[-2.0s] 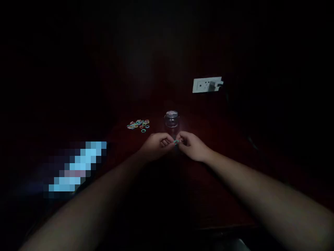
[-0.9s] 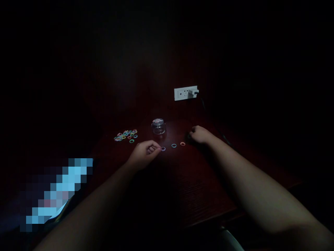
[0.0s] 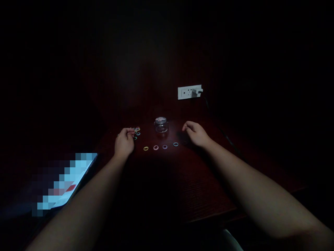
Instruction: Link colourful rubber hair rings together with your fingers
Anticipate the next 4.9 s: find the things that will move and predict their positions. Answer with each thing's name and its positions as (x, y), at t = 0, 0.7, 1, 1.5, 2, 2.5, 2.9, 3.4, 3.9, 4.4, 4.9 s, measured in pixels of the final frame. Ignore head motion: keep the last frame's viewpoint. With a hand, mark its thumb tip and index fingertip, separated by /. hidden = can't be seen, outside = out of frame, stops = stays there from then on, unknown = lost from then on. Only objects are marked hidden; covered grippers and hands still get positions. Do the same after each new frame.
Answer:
purple hair ring: hidden hidden hidden hidden hidden hidden hidden hidden hidden (134, 130) (110, 136)
left hand: (131, 133)/(135, 132) (137, 142)/(137, 139) (137, 142)/(136, 140) (138, 141)/(138, 140) (138, 141)/(132, 138) (133, 138)/(124, 133) (138, 133)/(127, 126) (134, 130)/(133, 130) (135, 130)/(134, 131) (136, 129)/(136, 129) (113, 132)/(111, 132)
right hand: (187, 130)/(184, 132) (176, 159)/(178, 163) (177, 163)/(178, 166) (177, 162)/(178, 165) (177, 162)/(177, 165) (177, 162)/(176, 165) (176, 162)/(175, 165) (176, 162)/(175, 166) (175, 162)/(174, 166) (175, 163)/(174, 167) (173, 164)/(173, 167)

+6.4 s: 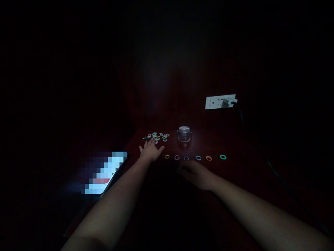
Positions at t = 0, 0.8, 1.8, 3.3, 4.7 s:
purple hair ring: hidden hidden (177, 169) (180, 164) (180, 159)
teal hair ring: hidden hidden (153, 137) (178, 164) (178, 156)
left hand: (164, 146)/(156, 139) (154, 145)/(153, 139) (157, 137)/(156, 136) (180, 168)/(181, 166) (177, 157)/(176, 157)
right hand: (181, 172)/(182, 177) (181, 174)/(182, 178) (179, 175)/(183, 180) (182, 170)/(183, 174) (181, 164)/(184, 166)

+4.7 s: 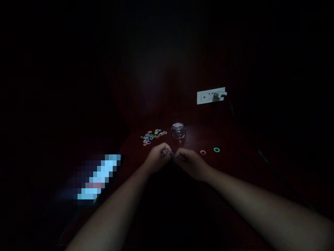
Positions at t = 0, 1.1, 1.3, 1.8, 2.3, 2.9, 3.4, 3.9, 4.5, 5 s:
purple hair ring: (173, 155) (180, 153) (180, 153) (180, 152) (181, 152) (180, 153) (179, 153) (179, 154) hidden hidden
teal hair ring: (172, 153) (178, 152) (179, 152) (179, 151) (179, 152) (178, 153) (178, 152) (178, 153) hidden hidden
left hand: (171, 154)/(171, 154) (178, 159)/(176, 147) (179, 158)/(178, 149) (178, 155)/(177, 150) (178, 155)/(177, 153) (178, 155)/(177, 153) (178, 154)/(176, 153) (178, 155)/(176, 153) (177, 157)/(175, 159) (175, 162)/(170, 171)
right hand: (175, 161)/(177, 163) (180, 151)/(183, 155) (181, 150)/(184, 155) (180, 158)/(180, 151) (181, 154)/(181, 152) (180, 154)/(182, 155) (180, 153)/(183, 154) (179, 152)/(182, 157) (178, 157)/(181, 161) (176, 162)/(182, 168)

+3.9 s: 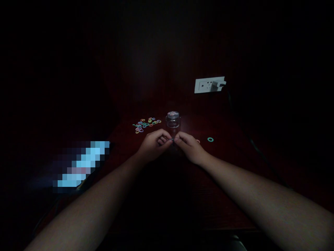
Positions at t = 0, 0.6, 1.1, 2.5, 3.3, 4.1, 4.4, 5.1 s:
left hand: (172, 143)/(170, 141) (171, 144)/(169, 147) (169, 149)/(163, 159) (170, 145)/(166, 155) (170, 145)/(171, 148) (171, 143)/(174, 142) (172, 143)/(170, 143) (167, 144)/(170, 143)
right hand: (174, 140)/(176, 145) (172, 144)/(175, 149) (170, 149)/(176, 155) (170, 150)/(175, 157) (172, 145)/(176, 147) (173, 145)/(180, 147) (172, 145)/(178, 147) (171, 144)/(171, 147)

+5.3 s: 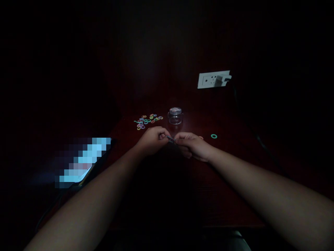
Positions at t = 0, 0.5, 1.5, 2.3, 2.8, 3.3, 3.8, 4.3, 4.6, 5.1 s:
purple hair ring: (172, 141) (172, 146) (174, 149) (176, 153) (176, 155) (177, 154) (176, 152) (176, 154) (176, 153) (175, 150)
teal hair ring: (171, 141) (172, 151) (173, 152) (176, 156) (176, 157) (177, 156) (175, 155) (175, 156) hidden hidden
left hand: (168, 139)/(170, 140) (166, 151)/(164, 153) (170, 151)/(167, 159) (174, 155)/(169, 162) (171, 157)/(169, 162) (176, 158)/(168, 163) (177, 154)/(167, 162) (174, 154)/(166, 161) (175, 159)/(169, 161) (175, 157)/(174, 160)
right hand: (175, 141)/(176, 144) (176, 155)/(181, 155) (184, 152)/(182, 155) (178, 154)/(187, 161) (181, 155)/(189, 161) (174, 149)/(185, 159) (175, 149)/(185, 159) (176, 153)/(185, 161) (178, 160)/(185, 162) (180, 159)/(183, 159)

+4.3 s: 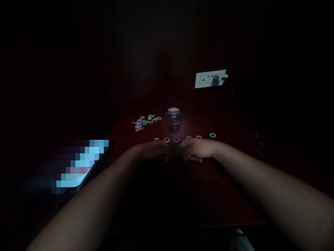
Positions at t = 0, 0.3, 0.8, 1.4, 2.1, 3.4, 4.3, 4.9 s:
purple hair ring: (175, 154) (175, 153) (175, 151) (175, 148) (175, 147) (174, 144) stops
teal hair ring: (175, 156) hidden hidden hidden hidden (174, 148) stops
left hand: (174, 154)/(166, 162) (175, 159)/(169, 162) (175, 157)/(173, 160) (172, 159)/(174, 160) (174, 156)/(174, 156) (174, 150)/(173, 150) stops
right hand: (175, 153)/(185, 160) (177, 160)/(185, 162) (180, 159)/(183, 158) (178, 155)/(178, 153) (180, 157)/(178, 154) (175, 146)/(177, 151) (176, 152)/(178, 152) (176, 146)/(175, 150)

